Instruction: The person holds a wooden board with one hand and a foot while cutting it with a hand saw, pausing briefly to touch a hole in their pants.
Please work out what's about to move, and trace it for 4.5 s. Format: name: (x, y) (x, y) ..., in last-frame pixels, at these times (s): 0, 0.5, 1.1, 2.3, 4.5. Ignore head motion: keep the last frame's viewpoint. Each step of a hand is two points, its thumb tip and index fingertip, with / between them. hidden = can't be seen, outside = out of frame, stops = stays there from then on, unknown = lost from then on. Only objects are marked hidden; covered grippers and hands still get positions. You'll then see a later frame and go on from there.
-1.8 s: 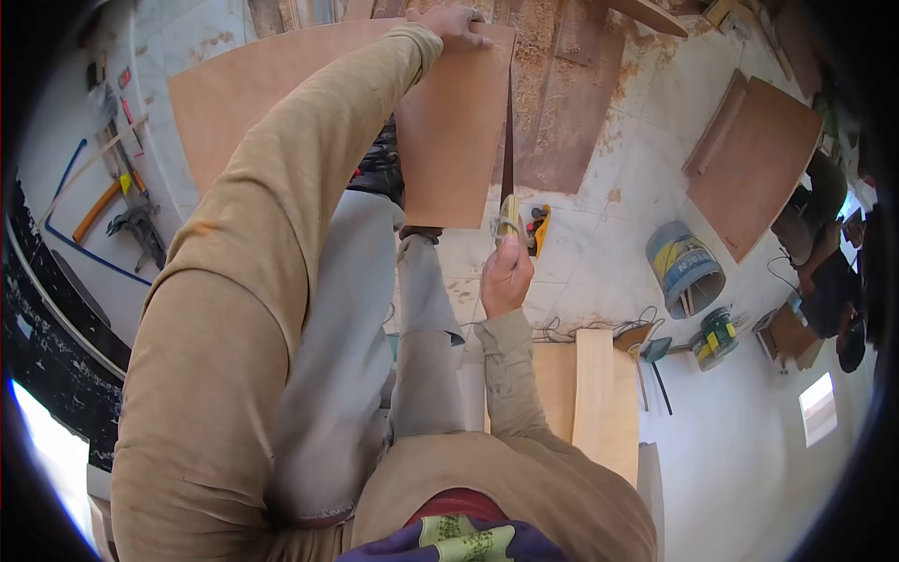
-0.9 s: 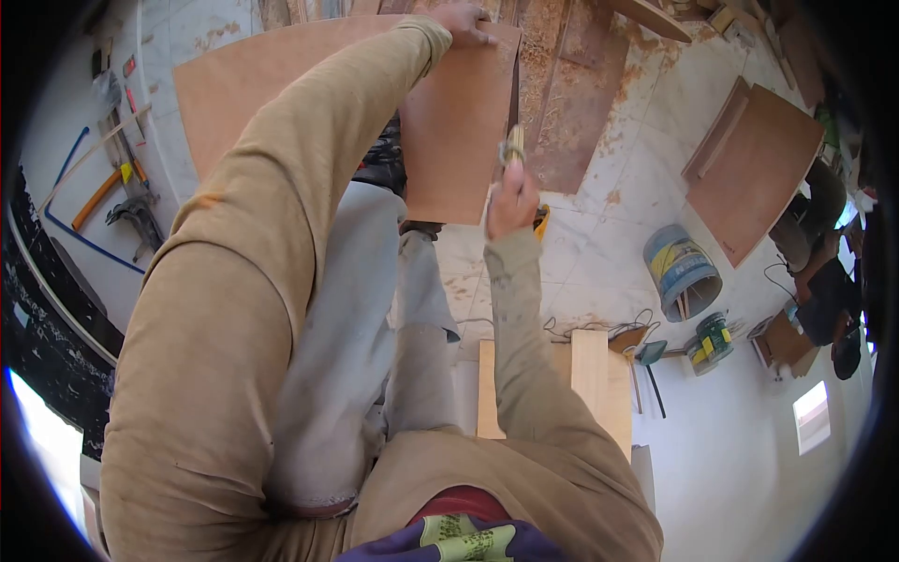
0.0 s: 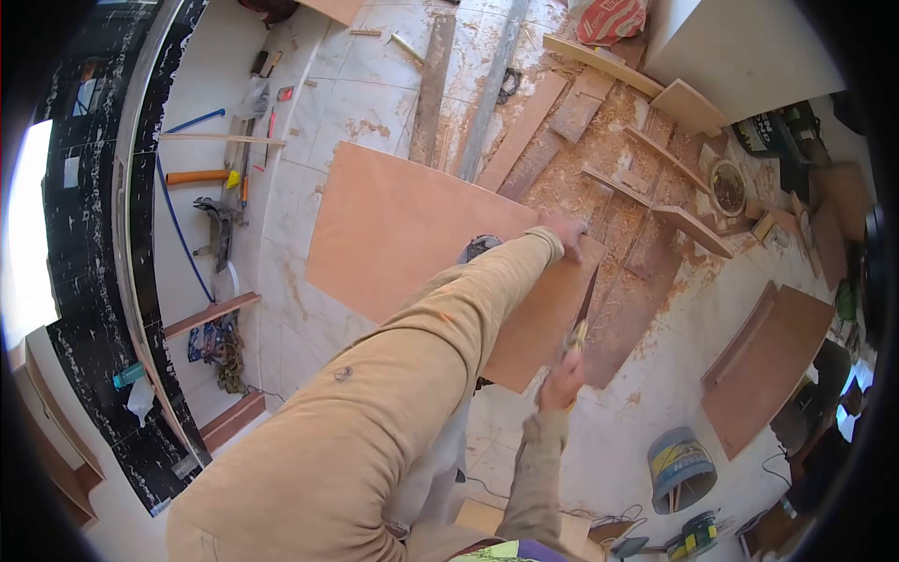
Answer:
hand saw with yellow handle: (582, 318) (576, 337) (604, 259) (580, 321) (602, 251)
left hand: (575, 263)/(578, 234) (577, 260)/(581, 235) (579, 263)/(582, 233) (579, 263)/(580, 233) (508, 239)/(531, 216)
right hand: (576, 350)/(566, 345) (565, 368)/(558, 362) (599, 286)/(590, 288) (570, 352)/(569, 344) (599, 274)/(590, 275)

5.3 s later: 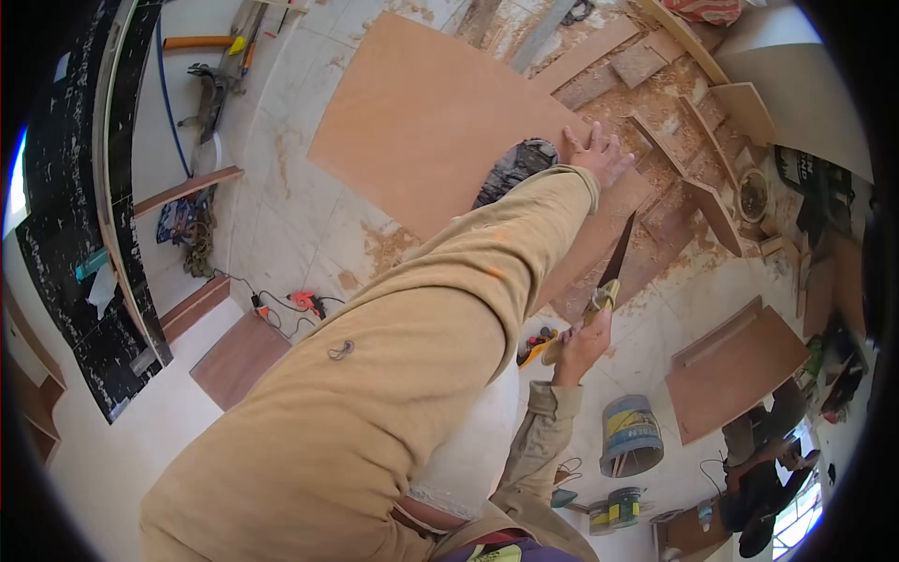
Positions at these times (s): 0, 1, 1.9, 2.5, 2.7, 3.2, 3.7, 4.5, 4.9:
hand saw with yellow handle: (611, 275) (645, 201) (623, 243) (643, 209) (624, 242) (633, 228) (647, 205) (588, 301) (591, 287)
left hand: (595, 181)/(631, 155) (623, 172)/(634, 163) (618, 180)/(637, 166) (590, 190)/(638, 166) (582, 197)/(637, 169) (585, 193)/(638, 169) (596, 189)/(631, 170) (603, 173)/(626, 160) (601, 172)/(627, 165)
right hand: (610, 306)/(591, 303) (622, 165)/(608, 168) (617, 277)/(619, 265) (628, 244)/(613, 245) (611, 271)/(601, 271) (619, 254)/(612, 252) (638, 220)/(632, 220) (582, 319)/(576, 314) (578, 316)/(575, 310)

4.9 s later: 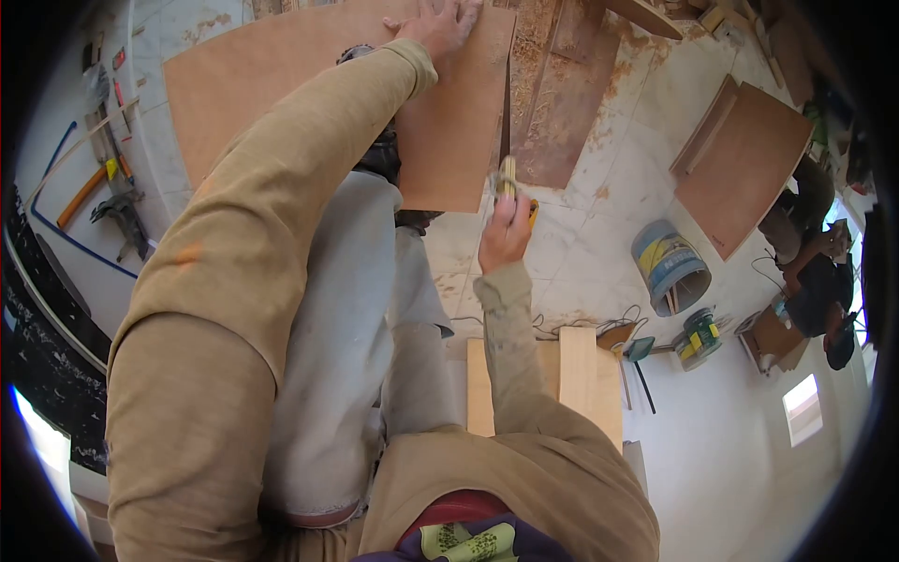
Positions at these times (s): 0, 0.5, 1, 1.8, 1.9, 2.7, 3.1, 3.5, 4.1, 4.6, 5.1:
hand saw with yellow handle: (506, 152) (508, 145) (517, 31) (510, 182) (511, 147) (509, 120) (517, 43) (512, 143) (511, 90) (512, 76) (513, 73)
left hand: (451, 29)/(475, 5) (454, 39)/(477, 2) (462, 41)/(482, 8) (449, 58)/(484, 10) (441, 67)/(486, 8) (441, 70)/(489, 9) (441, 71)/(488, 10) (464, 37)/(476, 10) (462, 49)/(483, 8) (460, 50)/(479, 8) (447, 76)/(481, 8)
right hand: (507, 191)/(504, 185) (509, 181)/(505, 178) (515, 66)/(507, 73) (516, 215)/(508, 214) (517, 181)/(510, 183) (512, 160)/(509, 159) (519, 65)/(517, 72) (518, 183)/(513, 179) (513, 125)/(513, 131) (513, 106)/(513, 113) (514, 105)/(512, 112)

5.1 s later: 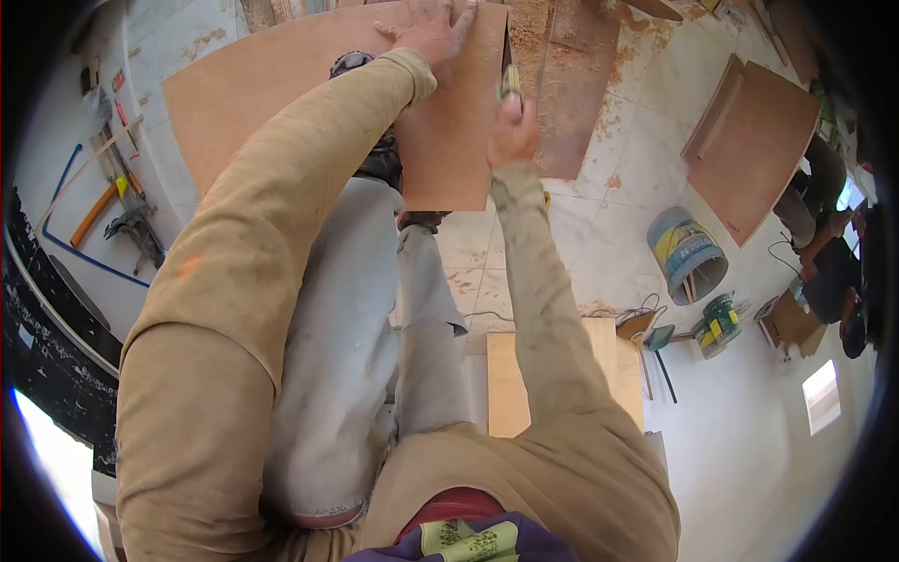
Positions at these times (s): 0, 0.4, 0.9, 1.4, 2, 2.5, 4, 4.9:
hand saw with yellow handle: (508, 67) (507, 168) (508, 50) (508, 49) (508, 29) (508, 27) (508, 33) (507, 51)
left hand: (442, 76)/(470, 4) (443, 47)/outside (446, 68)/(471, 4) (550, 140)/(532, 122) (549, 108)/(533, 100) (544, 117)/(526, 107) (544, 126)/(528, 115) (539, 137)/(523, 127)
right hand: (512, 100)/(511, 107) (510, 189)/(508, 187) (503, 80)/(502, 86) (498, 112)/(508, 97) (497, 99)/(507, 85) (493, 97)/(502, 84) (494, 113)/(500, 101) (493, 124)/(501, 111)

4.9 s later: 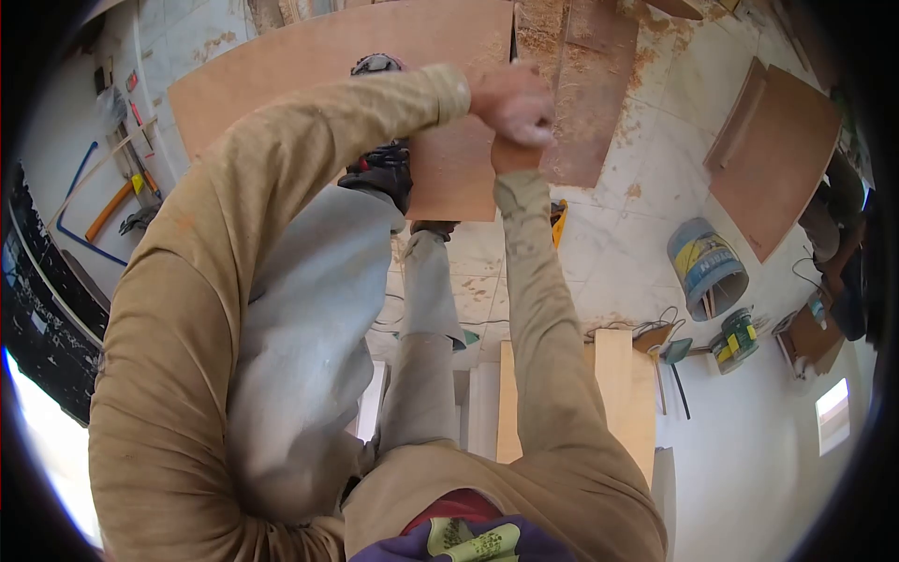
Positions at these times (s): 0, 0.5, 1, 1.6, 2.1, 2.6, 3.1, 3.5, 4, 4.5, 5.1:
hand saw with yellow handle: (514, 51) (514, 52) (514, 68) (515, 40) (514, 83) (515, 133) (513, 158) (513, 201) (513, 206) (511, 197) (513, 71)
left hand: (548, 145)/(531, 133) (546, 146)/(533, 135) (542, 159)/(531, 147) (471, 64)/outside (479, 65)/outside (481, 61)/outside (480, 57)/outside (480, 58)/outside (479, 53)/outside (479, 62)/outside (476, 64)/outside
right hand: (500, 130)/(510, 115) (500, 123)/(507, 108) (499, 137)/(511, 122) (517, 66)/(510, 72) (522, 108)/(522, 115) (521, 167)/(518, 165) (516, 186)/(514, 180) (519, 237)/(512, 227) (518, 224)/(512, 219) (515, 219)/(514, 213) (516, 101)/(518, 107)

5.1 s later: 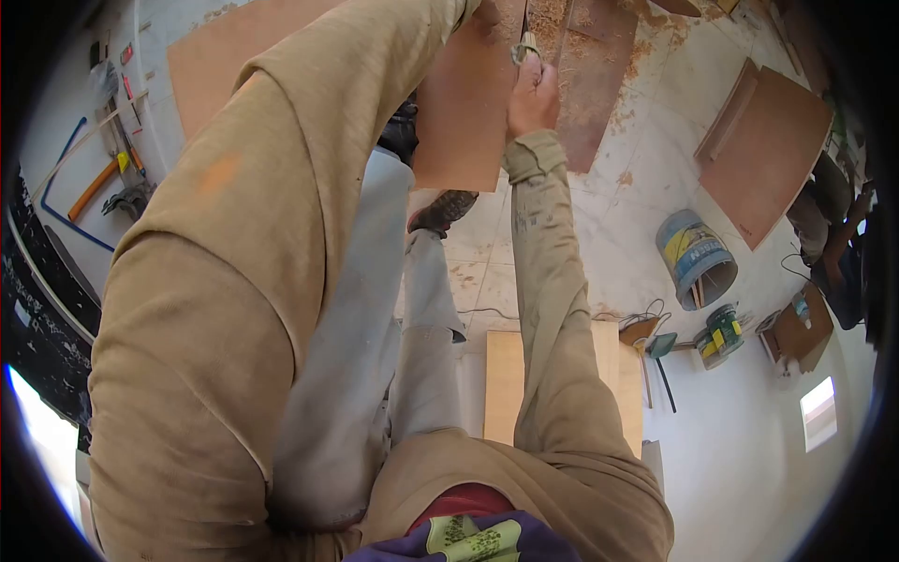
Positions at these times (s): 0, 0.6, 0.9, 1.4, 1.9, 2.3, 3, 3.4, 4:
hand saw with yellow handle: (527, 38) (525, 80) (527, 53) (522, 164) (520, 168) (529, 26) (528, 23) (527, 25) (530, 18)
left hand: (490, 30)/outside (497, 29)/outside (494, 28)/outside (492, 33)/outside (486, 25)/outside (468, 27)/outside (290, 513)/(285, 508) (312, 504)/(292, 509) (298, 505)/(300, 509)
right hand: (529, 65)/(529, 74) (530, 118)/(528, 122) (531, 84)/(530, 89) (526, 192)/(521, 185) (525, 188)/(519, 184) (531, 35)/(530, 48) (529, 39)/(521, 57) (527, 38)/(519, 58) (531, 29)/(533, 45)

